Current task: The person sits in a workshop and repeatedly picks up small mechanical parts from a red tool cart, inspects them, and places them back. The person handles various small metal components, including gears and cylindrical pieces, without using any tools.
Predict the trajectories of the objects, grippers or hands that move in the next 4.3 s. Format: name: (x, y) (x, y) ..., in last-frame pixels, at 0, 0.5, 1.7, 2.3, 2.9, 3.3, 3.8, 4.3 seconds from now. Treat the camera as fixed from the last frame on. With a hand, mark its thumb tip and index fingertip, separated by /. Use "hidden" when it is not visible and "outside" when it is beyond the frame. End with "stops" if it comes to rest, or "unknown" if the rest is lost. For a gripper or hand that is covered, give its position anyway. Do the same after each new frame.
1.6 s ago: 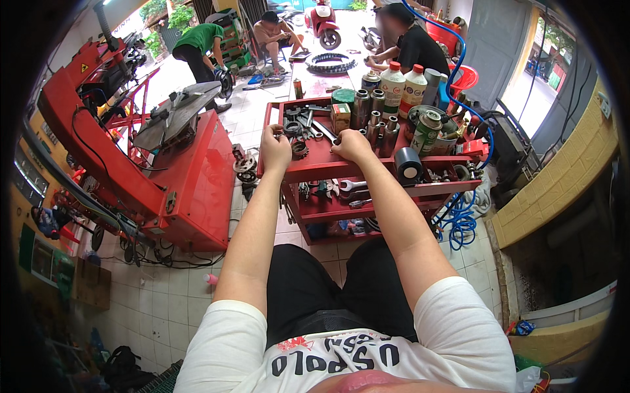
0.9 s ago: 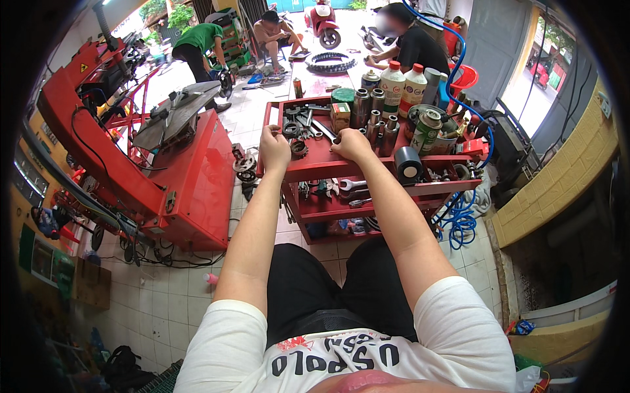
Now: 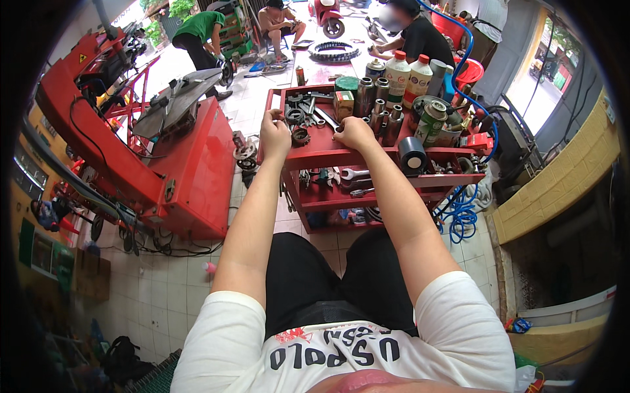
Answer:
left hand: (278, 120)/(280, 113) (280, 118)/(282, 115) (290, 118)/(288, 117) (289, 119)/(289, 118) (286, 116)/(282, 114) (280, 118)/(278, 116) (280, 119)/(274, 117) (301, 118)/(284, 113)

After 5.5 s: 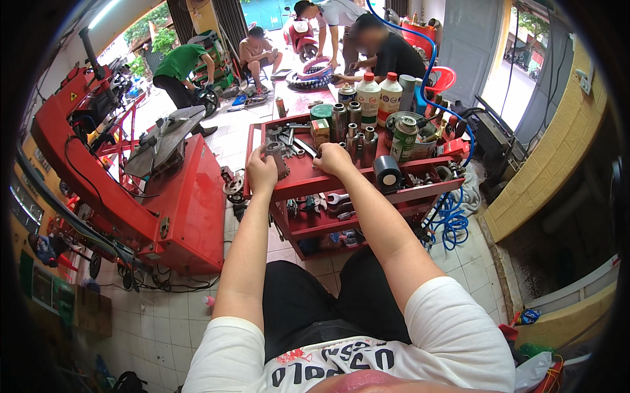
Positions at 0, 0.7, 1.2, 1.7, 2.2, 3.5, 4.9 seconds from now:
small dark metal cylindrical piece: (264, 154) (263, 154) (294, 149) (296, 152) stops
left hand: (267, 155)/(265, 145) (268, 155)/(265, 145) (296, 164)/(293, 150) (298, 161)/(294, 154) stops
right hand: (315, 163)/(322, 157) (315, 162)/(322, 158) (301, 154)/(306, 152) (297, 153)/(299, 155) (299, 158)/(297, 158) stops

